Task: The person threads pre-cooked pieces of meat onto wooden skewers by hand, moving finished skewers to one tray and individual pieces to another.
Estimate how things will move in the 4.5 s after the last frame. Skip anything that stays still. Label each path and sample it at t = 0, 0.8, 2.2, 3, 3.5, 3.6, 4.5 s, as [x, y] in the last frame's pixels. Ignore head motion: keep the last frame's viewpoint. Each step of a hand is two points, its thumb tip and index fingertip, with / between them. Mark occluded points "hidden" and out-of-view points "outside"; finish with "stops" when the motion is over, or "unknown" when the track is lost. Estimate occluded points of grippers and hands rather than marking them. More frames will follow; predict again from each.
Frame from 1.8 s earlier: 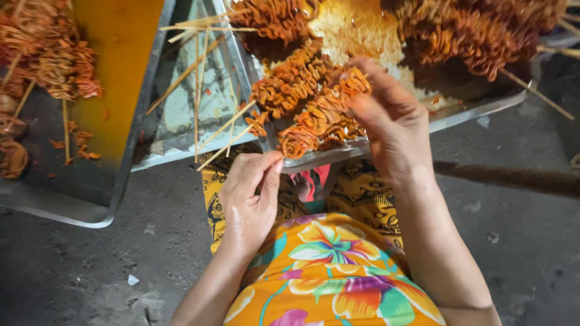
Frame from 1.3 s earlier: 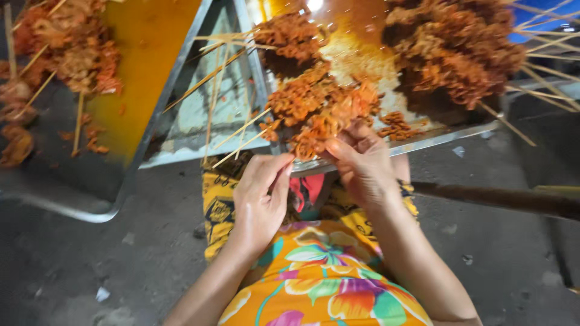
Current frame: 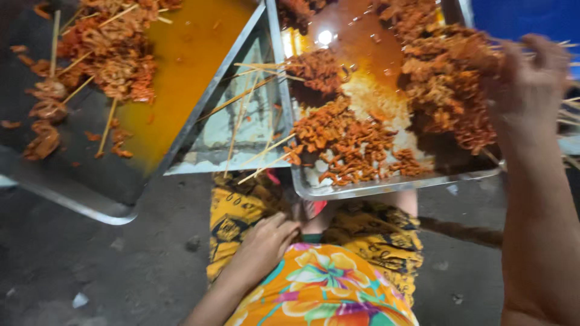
skewer of orange intestines: [453, 53] [450, 68] hidden hidden hidden hidden hidden
skewer of orange intestines: [319, 118] [319, 118] [413, 115] [408, 127] [401, 129] [400, 129] [356, 107]
left hand: [293, 236]/[293, 225] [291, 224]/[291, 217] [335, 166]/[336, 156] [326, 175]/[329, 167] [320, 175]/[321, 166] [318, 175]/[317, 166] [306, 163]/[311, 159]
right hand: [504, 83]/[512, 56] [363, 131]/[369, 119] [356, 164]/[354, 125] [353, 168]/[357, 133] [426, 109]/[409, 98] [428, 107]/[409, 97] [363, 143]/[354, 137]

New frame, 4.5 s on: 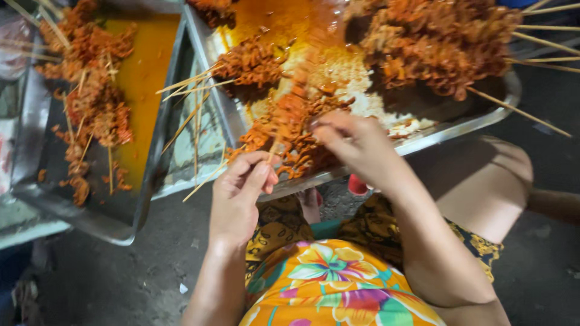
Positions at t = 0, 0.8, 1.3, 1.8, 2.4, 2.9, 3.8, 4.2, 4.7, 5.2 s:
skewer of orange intestines: [295, 100] [431, 18] [426, 43] hidden hidden hidden hidden hidden hidden hidden
skewer of orange intestines: [256, 138] [256, 138] [256, 138] [256, 138] [256, 138] [268, 132] [345, 103] [336, 98] [324, 93] [338, 94]
left hand: [266, 165]/[274, 159] [490, 65]/[494, 68] [509, 95]/[507, 101] outside [31, 109]/[26, 119] [230, 165]/[226, 165] [279, 173]/[273, 163] [274, 171]/[270, 161] [269, 165]/[262, 157] [277, 169]/[271, 160]
right hand: [319, 131]/[315, 125] [321, 132]/[318, 120] [319, 144]/[320, 126] [335, 122]/[334, 105] [331, 115]/[330, 104] [338, 118]/[335, 107] [296, 167]/[293, 123] [307, 151]/[307, 142] [308, 154]/[305, 134] [290, 162]/[290, 141]

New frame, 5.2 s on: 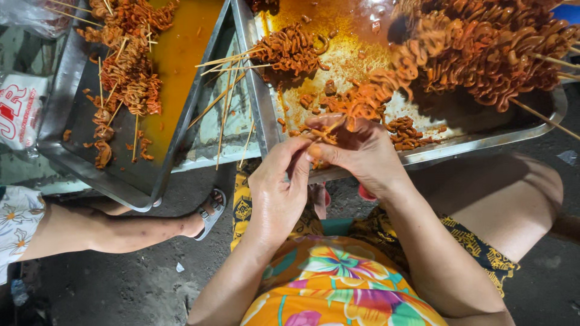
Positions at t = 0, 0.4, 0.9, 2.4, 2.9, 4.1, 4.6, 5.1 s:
skewer of orange intestines: [379, 87] [374, 88] [356, 81] [358, 126] [346, 120] [349, 126] [344, 125] [347, 133]
left hand: [308, 151]/[303, 142] [301, 150]/[296, 143] [288, 151]/[285, 143] [314, 165]/[312, 156] [305, 167]/[303, 158] [304, 169]/[303, 163] [297, 171]/[296, 163] [298, 172]/[298, 163]
right hand: [321, 148]/[323, 128] [321, 145]/[316, 135] [334, 153]/[339, 126] [361, 119]/[345, 112] [383, 103]/[357, 90] [368, 122]/[362, 121] [420, 91]/[400, 95] [391, 108]/[387, 97]

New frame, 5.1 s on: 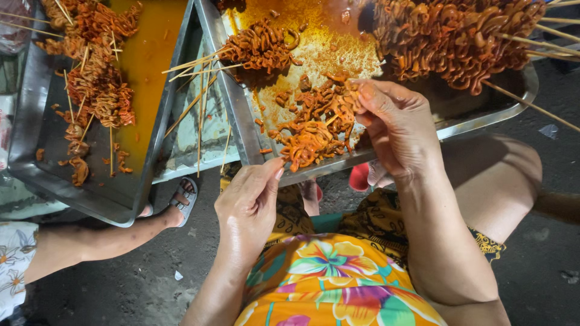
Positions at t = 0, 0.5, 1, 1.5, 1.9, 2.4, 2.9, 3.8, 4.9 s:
skewer of orange intestines: [326, 125] [319, 131] [302, 124] [308, 126] [288, 124] [262, 136] [255, 128] [294, 143] [287, 146]
curly orange intestine piece: hidden hidden hidden hidden hidden [333, 137] [348, 109] [335, 87] [329, 100]
left hand: [279, 171]/[278, 161] [278, 171]/[277, 159] [269, 169]/[266, 161] [270, 168]/[269, 160] [257, 165]/[253, 158] [233, 175]/[227, 169] [228, 173]/[222, 167] [252, 188]/[249, 178] [243, 190]/[243, 174]
right hand: [369, 95]/[365, 84] [348, 110]/[347, 106] [344, 123]/[329, 115] [336, 130]/[337, 126] [353, 126]/[346, 133] [330, 147]/[337, 134] [357, 110]/[358, 98] [354, 91]/[350, 72] [351, 104]/[352, 92]

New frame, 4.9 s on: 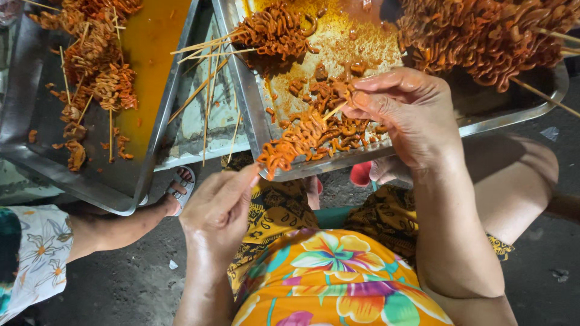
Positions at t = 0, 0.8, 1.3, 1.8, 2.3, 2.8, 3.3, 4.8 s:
skewer of orange intestines: [299, 138] [303, 139] [298, 132] [295, 133] [309, 133] [312, 124] [261, 120] [255, 119]
curly orange intestine piece: [344, 92] [345, 101] [341, 96] [334, 94] [337, 97] [326, 101] hidden hidden
left hand: [250, 182]/[252, 165] [254, 178]/[252, 167] [250, 173]/[248, 163] [252, 171]/[251, 164] [269, 172]/[266, 163] [274, 168]/[269, 161] [230, 167]/[225, 162] [222, 168]/[216, 162]
right hand: [368, 98]/[370, 85] [363, 100]/[348, 81] [363, 92]/[361, 79] [356, 99]/[358, 83] [361, 95]/[359, 88] [355, 101]/[353, 87] [377, 117]/[375, 106] [347, 117]/[344, 101]

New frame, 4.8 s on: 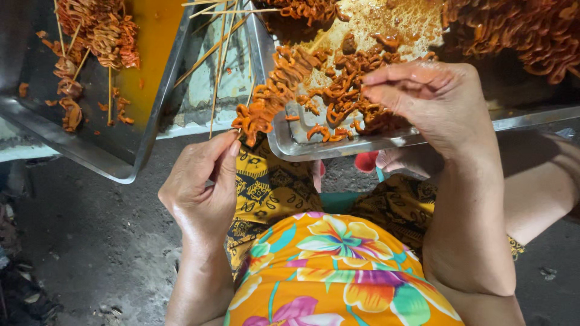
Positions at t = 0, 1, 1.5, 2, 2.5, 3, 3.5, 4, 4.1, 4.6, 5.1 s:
skewer of orange intestines: [275, 91] [322, 114] [322, 114] [330, 110] [290, 100] [281, 96] [293, 100] [297, 104] [306, 106] [342, 116] [339, 117]
curly orange intestine piece: [364, 92] [383, 68] [381, 71] [360, 84] hidden hidden hidden hidden hidden hidden hidden
curly orange intestine piece: hidden hidden hidden hidden hidden [372, 111] [380, 94] [384, 85] [393, 77] [403, 78] [399, 78]
left hand: [235, 143]/[229, 136] [270, 156]/[269, 146] [272, 161]/[272, 148] [282, 157]/[280, 147] [247, 149]/[241, 142] [238, 148]/[232, 141] [245, 152]/[239, 143] [245, 158]/[240, 147] [251, 159]/[246, 148] [284, 161]/[283, 151] [282, 159]/[281, 148]
right hand: [377, 96]/[375, 77] [401, 63]/[392, 55] [399, 66]/[389, 58] [378, 81]/[378, 75] [341, 133]/[339, 126] [386, 110]/[387, 99] [398, 95]/[393, 69] [396, 81]/[395, 64] [406, 75]/[405, 58] [421, 62]/[415, 50] [412, 64]/[407, 58]

